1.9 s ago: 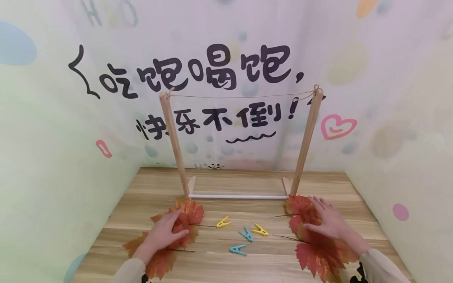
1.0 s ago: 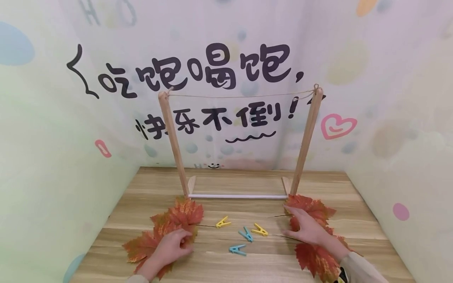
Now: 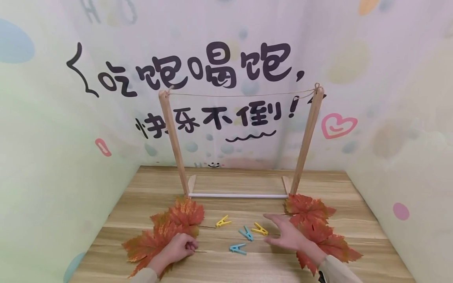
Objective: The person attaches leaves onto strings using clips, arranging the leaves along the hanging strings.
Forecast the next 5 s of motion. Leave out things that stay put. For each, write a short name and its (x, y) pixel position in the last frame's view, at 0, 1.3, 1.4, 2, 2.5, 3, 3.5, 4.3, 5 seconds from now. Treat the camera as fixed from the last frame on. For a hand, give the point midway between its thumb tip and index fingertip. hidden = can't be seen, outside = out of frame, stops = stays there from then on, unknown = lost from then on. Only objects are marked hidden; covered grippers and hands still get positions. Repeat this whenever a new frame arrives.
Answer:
red-orange maple leaf: (147, 250) (155, 216) (158, 211) (180, 196) (192, 188) (192, 181) (195, 180) (197, 166) (200, 156)
blue clothespin: (238, 248) (238, 248) (238, 248) (236, 249) (239, 249) (246, 239) (248, 214) (248, 178) (240, 166)
left hand: (195, 249) (191, 201) (191, 195) (197, 173) (201, 162) (200, 152) (199, 145) (201, 133) (200, 119)
right hand: (263, 226) (238, 243) (238, 244) (239, 249) (241, 249) (249, 238) (251, 213) (253, 177) (246, 166)

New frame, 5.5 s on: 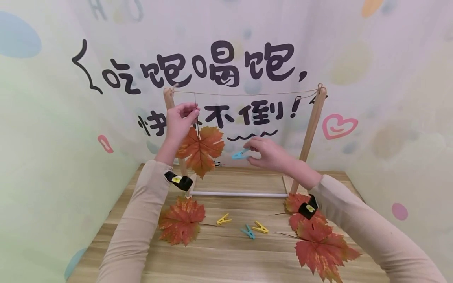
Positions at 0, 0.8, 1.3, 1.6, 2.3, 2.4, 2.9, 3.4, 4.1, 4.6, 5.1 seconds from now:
blue clothespin: (239, 155) (231, 136) (223, 116) (215, 107) (209, 93) (208, 92) (203, 91) (202, 89) (201, 91) stops
right hand: (245, 154) (238, 133) (230, 116) (224, 106) (215, 91) (214, 90) (209, 88) (207, 87) stops

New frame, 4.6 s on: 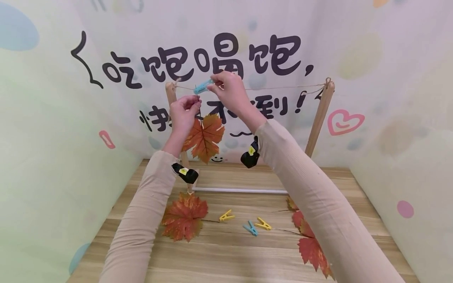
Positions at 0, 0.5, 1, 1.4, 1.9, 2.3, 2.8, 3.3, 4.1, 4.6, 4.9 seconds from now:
left hand: (200, 99) (199, 100) (194, 100) (197, 106) (202, 127) (202, 143) (201, 158) (204, 178) (206, 206) (208, 213) (208, 217)
right hand: (208, 83) (209, 84) (225, 97) (242, 113) (265, 136) (277, 151) (280, 171) (274, 188) (260, 206) (255, 215) (253, 217)

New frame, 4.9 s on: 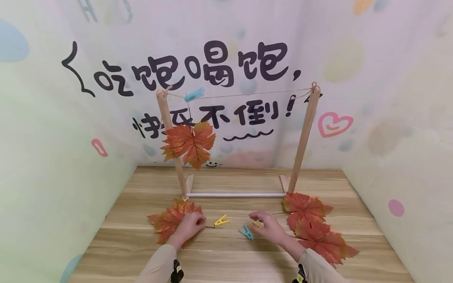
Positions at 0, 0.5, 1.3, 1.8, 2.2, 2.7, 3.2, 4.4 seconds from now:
red-orange maple leaf: (175, 221) (174, 220) (175, 226) (177, 231) (181, 234) (180, 235) (180, 236) (188, 229)
left hand: (204, 224) (204, 227) (201, 222) (198, 212) (197, 212) (196, 213) (197, 212) (199, 203)
right hand: (250, 221) (246, 222) (242, 227) (234, 226) (226, 221) (224, 219) (226, 223) (232, 219)

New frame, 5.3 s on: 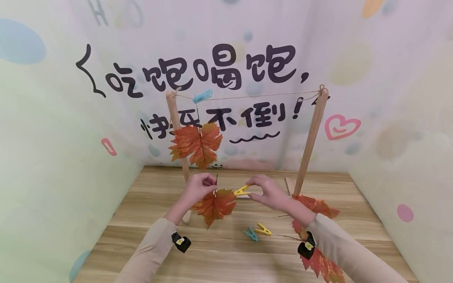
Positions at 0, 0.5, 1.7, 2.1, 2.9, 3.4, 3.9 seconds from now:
red-orange maple leaf: (214, 204) (222, 189) (228, 155) (229, 150) stops
yellow clothespin: (241, 191) (244, 171) (247, 125) (244, 114) (236, 94) (234, 93) (231, 95)
left hand: (217, 185) (222, 171) (226, 126) (226, 120) stops
right hand: (245, 190) (249, 170) (253, 125) (249, 113) (241, 92) (239, 89) (236, 91)

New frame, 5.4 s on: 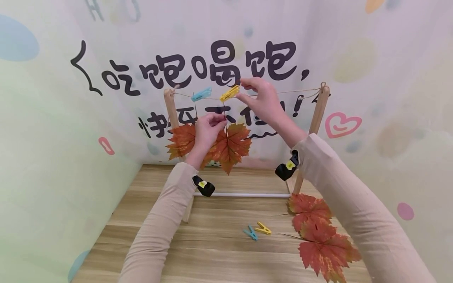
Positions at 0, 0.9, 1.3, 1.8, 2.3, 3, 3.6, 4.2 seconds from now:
left hand: (225, 119) (221, 124) (223, 134) (228, 153) (239, 174) (240, 199) (243, 212) (245, 220)
right hand: (238, 89) (264, 119) (274, 138) (284, 170) (289, 195) (285, 219) (284, 233) (284, 237)

